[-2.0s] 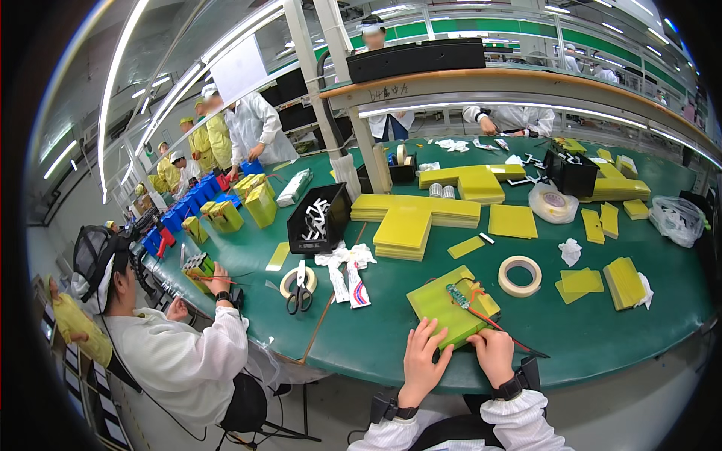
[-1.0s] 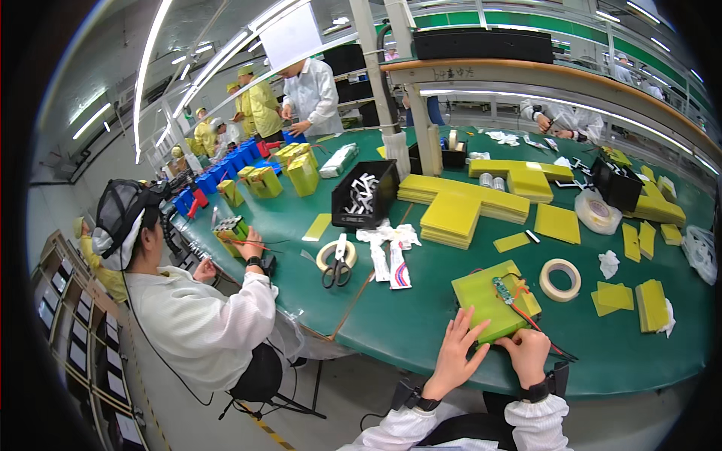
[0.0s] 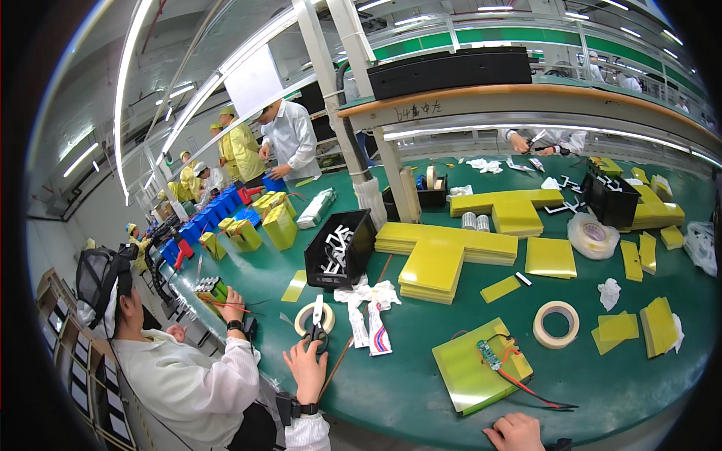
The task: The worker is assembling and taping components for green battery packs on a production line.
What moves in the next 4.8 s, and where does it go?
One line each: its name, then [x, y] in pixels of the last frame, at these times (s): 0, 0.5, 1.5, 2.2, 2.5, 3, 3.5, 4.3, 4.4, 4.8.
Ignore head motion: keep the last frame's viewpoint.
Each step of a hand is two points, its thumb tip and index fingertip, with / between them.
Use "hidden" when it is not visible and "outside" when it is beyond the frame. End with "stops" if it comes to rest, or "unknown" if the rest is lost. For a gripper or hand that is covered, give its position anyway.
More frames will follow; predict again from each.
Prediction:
black-handled scissors with white blades: [317, 326] [313, 359] outside [493, 429] [501, 444] outside outside outside stops
crumpled white tissue: [609, 293] [609, 293] [609, 293] [609, 293] [611, 291] [609, 345] outside outside outside outside
left hand: [327, 357]/[320, 345] [286, 373]/[289, 370] [421, 426]/[434, 430] [470, 449]/[488, 449] outside/[488, 447] outside outside stops
right hand: [491, 431]/[503, 430] [488, 434]/[501, 433] outside outside [604, 307]/[607, 300] [614, 339]/[614, 345] outside outside outside outside

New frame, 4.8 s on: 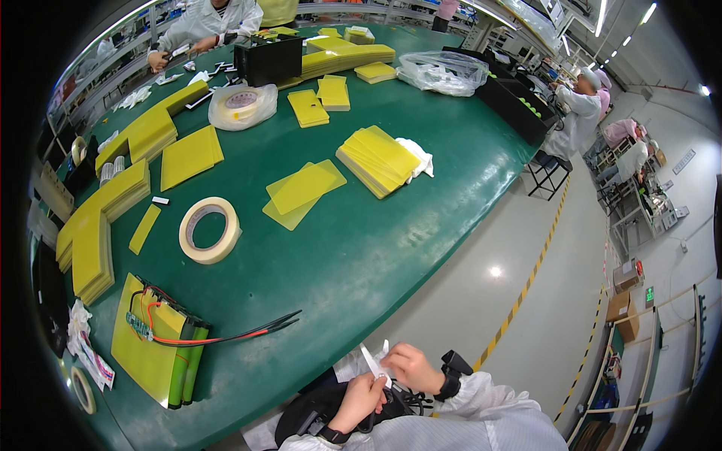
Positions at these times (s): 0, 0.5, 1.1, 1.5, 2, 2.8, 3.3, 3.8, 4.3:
crumpled white tissue: [389, 365] [378, 364] [376, 354] [382, 358] [382, 358] [383, 355] [380, 360] stops
right hand: [391, 364]/[383, 364] [383, 367]/[380, 361] [385, 357]/[384, 351] [386, 364]/[387, 359] [386, 364]/[385, 359] [386, 359]/[390, 355] [395, 335]/[397, 330] [388, 366]/[385, 361] [389, 367]/[388, 362]

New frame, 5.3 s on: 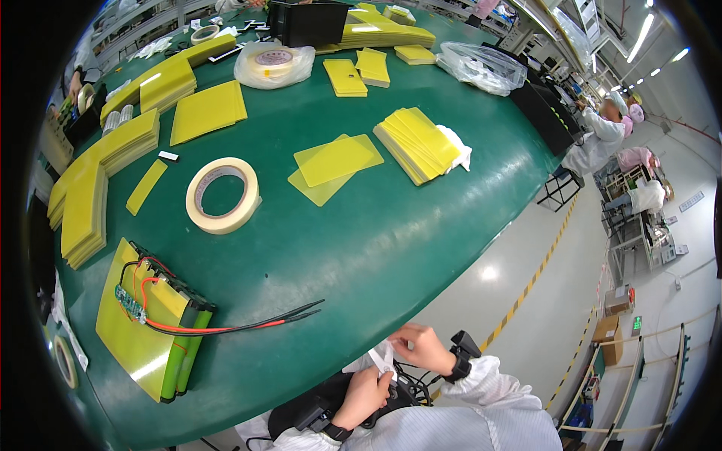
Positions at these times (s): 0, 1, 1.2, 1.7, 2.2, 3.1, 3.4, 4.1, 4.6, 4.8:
black-handled scissors with white blades: [388, 375] [388, 380] [387, 377] [388, 376] [389, 376] [387, 377] [399, 379] [254, 433] [262, 431] [285, 421]
crumpled white tissue: [389, 348] [388, 356] [383, 357] [385, 351] [415, 326] [381, 363] [413, 323] [333, 419] [242, 436] [252, 408]
left hand: [392, 374]/[386, 384] [392, 378]/[384, 390] [392, 376]/[385, 388] [392, 375]/[385, 386] [394, 373]/[388, 385] [391, 374]/[386, 385] [402, 383]/[395, 391] [248, 429]/[265, 430] [260, 436]/[250, 422] [284, 427]/[273, 418]
right hand: [394, 353]/[389, 348] [390, 358]/[385, 353] [390, 357]/[384, 351] [391, 354]/[385, 349] [407, 333]/[402, 325] [393, 354]/[387, 349] [420, 327]/[418, 323] [346, 415]/[341, 413] [276, 441]/[253, 440] [282, 426]/[262, 417]

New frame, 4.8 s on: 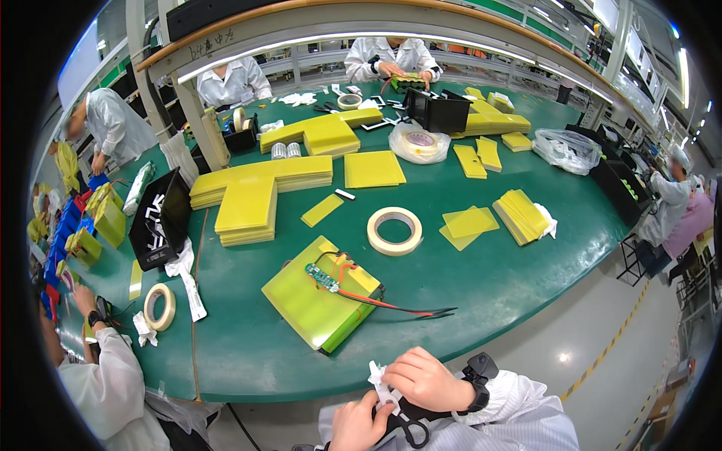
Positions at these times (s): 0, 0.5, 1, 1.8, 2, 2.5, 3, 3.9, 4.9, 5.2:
black-handled scissors with white blades: [390, 403] [401, 408] [406, 409] [408, 409] [407, 408] [408, 407] [368, 411] [371, 410] [372, 404] [374, 403]
crumpled white tissue: [379, 378] [388, 367] [382, 341] [401, 383] [394, 375] [396, 366] [403, 343] [372, 379] [376, 366] [376, 382]
left hand: [389, 406]/[379, 400] [397, 400]/[393, 412] [401, 402]/[399, 414] [405, 399]/[401, 412] [403, 400]/[401, 413] [403, 401]/[401, 411] [368, 396]/[373, 420] [371, 401]/[377, 422] [380, 399]/[378, 416] [382, 397]/[379, 414]
right hand: [397, 396]/[386, 384] [406, 371]/[400, 365] [393, 348]/[391, 343] [407, 381]/[409, 376] [405, 372]/[408, 367] [408, 373]/[411, 368] [413, 343]/[410, 336] [382, 383]/[379, 376] [381, 371]/[379, 365] [382, 385]/[375, 378]

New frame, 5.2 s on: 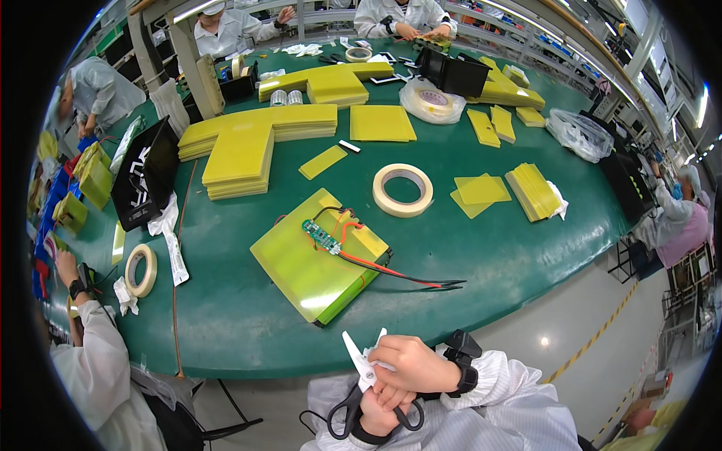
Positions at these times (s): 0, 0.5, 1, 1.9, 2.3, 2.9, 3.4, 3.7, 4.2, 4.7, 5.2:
crumpled white tissue: [372, 356] [375, 333] [372, 354] [374, 333] [369, 354] [369, 354] [383, 322] [376, 339] [416, 320] [405, 357] [371, 364]
right hand: [378, 360]/[372, 352] [383, 349]/[378, 339] [380, 356]/[377, 349] [383, 346]/[379, 338] [380, 358]/[375, 350] [381, 359]/[375, 349] [387, 340]/[384, 330] [384, 352]/[380, 344] [418, 329]/[423, 315] [394, 365]/[397, 351] [391, 376]/[377, 365]

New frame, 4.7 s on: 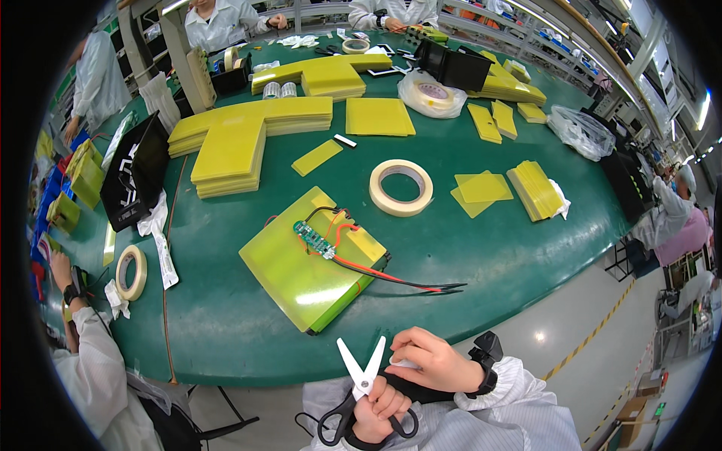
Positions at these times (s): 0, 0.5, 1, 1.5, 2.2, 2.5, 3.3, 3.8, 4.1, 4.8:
crumpled white tissue: [404, 363] [369, 370] [384, 344] [380, 353] [377, 360] [374, 363] [379, 352] [376, 358] [383, 347] [374, 363]
right hand: [393, 371]/[396, 357] [390, 382]/[375, 371] [401, 367]/[387, 355] [400, 370]/[384, 358] [398, 376]/[382, 365] [396, 377]/[380, 365] [398, 369]/[383, 356] [398, 374]/[381, 363] [401, 370]/[385, 358] [396, 377]/[379, 366]

